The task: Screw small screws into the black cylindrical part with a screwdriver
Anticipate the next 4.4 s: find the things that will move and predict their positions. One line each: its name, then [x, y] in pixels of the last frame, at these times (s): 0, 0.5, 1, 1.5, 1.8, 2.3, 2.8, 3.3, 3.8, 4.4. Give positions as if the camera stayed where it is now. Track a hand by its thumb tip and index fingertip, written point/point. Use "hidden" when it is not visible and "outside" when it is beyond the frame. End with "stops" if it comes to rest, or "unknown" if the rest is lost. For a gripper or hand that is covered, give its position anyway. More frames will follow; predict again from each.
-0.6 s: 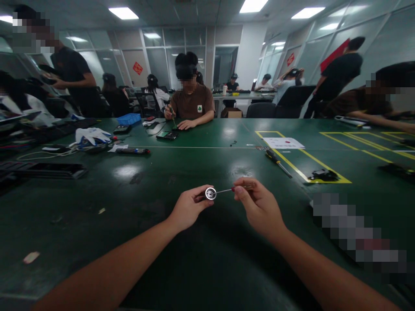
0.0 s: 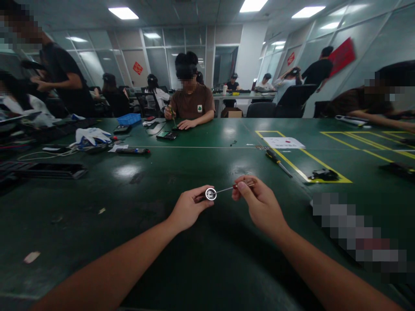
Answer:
small screwdriver with amber handle: [237, 186] [236, 186] [234, 194] [235, 185] [236, 185] [230, 198] [226, 205] [236, 187] [235, 194] [235, 194]
right hand: [238, 182]/[235, 183] [239, 182]/[237, 183] [234, 194]/[231, 192] [237, 179]/[236, 181] [239, 181]/[237, 181] [230, 202]/[225, 198] [225, 210]/[216, 203] [235, 182]/[232, 187] [232, 192]/[229, 193] [231, 195]/[228, 192]

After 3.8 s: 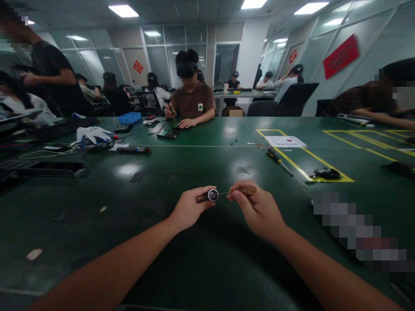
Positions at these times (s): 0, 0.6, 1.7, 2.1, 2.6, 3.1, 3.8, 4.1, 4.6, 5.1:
small screwdriver with amber handle: [236, 193] [236, 193] [236, 193] [236, 191] [239, 186] stops
left hand: [216, 204]/[218, 188] [214, 202]/[217, 186] [214, 204]/[216, 187] [217, 208]/[220, 194] [218, 210]/[222, 195] [217, 208]/[221, 193] stops
right hand: [233, 191]/[230, 192] [233, 193]/[229, 191] [231, 192]/[228, 193] [231, 193]/[227, 193] [238, 179]/[234, 187] [243, 179]/[238, 186] [240, 182]/[234, 187] [240, 182]/[235, 187] [238, 180]/[234, 185] [240, 177]/[235, 183]

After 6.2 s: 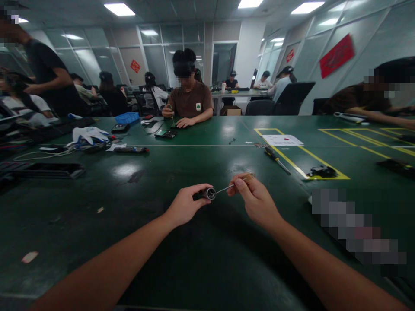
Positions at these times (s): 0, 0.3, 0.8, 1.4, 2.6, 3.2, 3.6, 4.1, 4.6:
small screwdriver with amber handle: [235, 184] [235, 183] [233, 188] [231, 191] [236, 184] [240, 179] stops
black cylindrical part with silver rim: [207, 194] [207, 193] [207, 192] [207, 194] [196, 192] [190, 187] [188, 183] hidden hidden
left hand: [209, 201]/[214, 188] [208, 201]/[213, 188] [209, 201]/[213, 188] [209, 201]/[213, 189] [197, 197]/[204, 186] [191, 188]/[194, 174] [189, 182]/[191, 174] [206, 196]/[207, 189] [204, 194]/[199, 193]
right hand: [235, 178]/[231, 183] [236, 179]/[231, 181] [231, 188]/[225, 189] [226, 193]/[222, 193] [230, 185]/[226, 187] [236, 177]/[234, 181] stops

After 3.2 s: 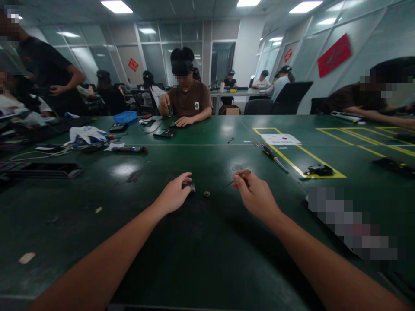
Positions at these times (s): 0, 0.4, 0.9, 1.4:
left hand: [190, 187]/[193, 174] [188, 182]/[190, 173] [205, 195]/[206, 188] [203, 193]/[198, 192]

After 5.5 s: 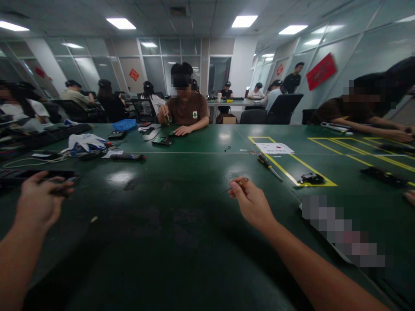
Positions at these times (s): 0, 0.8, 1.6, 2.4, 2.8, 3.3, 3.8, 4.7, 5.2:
small screwdriver with amber handle: [237, 185] [246, 191] [231, 201] [229, 198] [229, 199] [229, 198] [228, 194] stops
black cylindrical part with silver rim: [55, 183] [207, 202] stops
left hand: [81, 183]/[64, 167] [212, 212]/[213, 192] [210, 213]/[212, 197] stops
right hand: [232, 183]/[230, 186] [247, 186]/[239, 189] [227, 199]/[222, 200] [225, 197]/[221, 198] [224, 199]/[220, 200] [224, 198]/[220, 198] [224, 196]/[230, 182] [228, 185]/[229, 188] [229, 189]/[229, 188]

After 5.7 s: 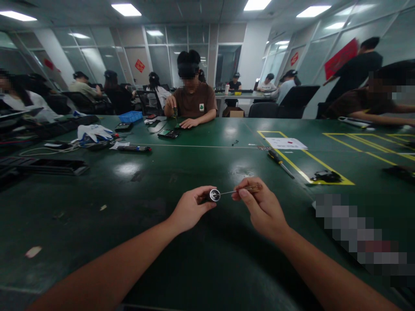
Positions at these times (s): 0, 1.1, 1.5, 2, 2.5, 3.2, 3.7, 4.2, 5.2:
left hand: [216, 205]/[218, 188] [213, 203]/[216, 187] [213, 202]/[216, 186] [214, 204]/[217, 186] [215, 207]/[223, 195] [215, 205]/[218, 187] [214, 204]/[217, 187] stops
right hand: [240, 189]/[238, 188] [237, 184]/[234, 185] [241, 180]/[238, 183] [236, 191]/[233, 191] [237, 181]/[234, 187] [234, 187]/[236, 188] [233, 193]/[233, 193] [231, 194]/[225, 193] [232, 193]/[230, 193]

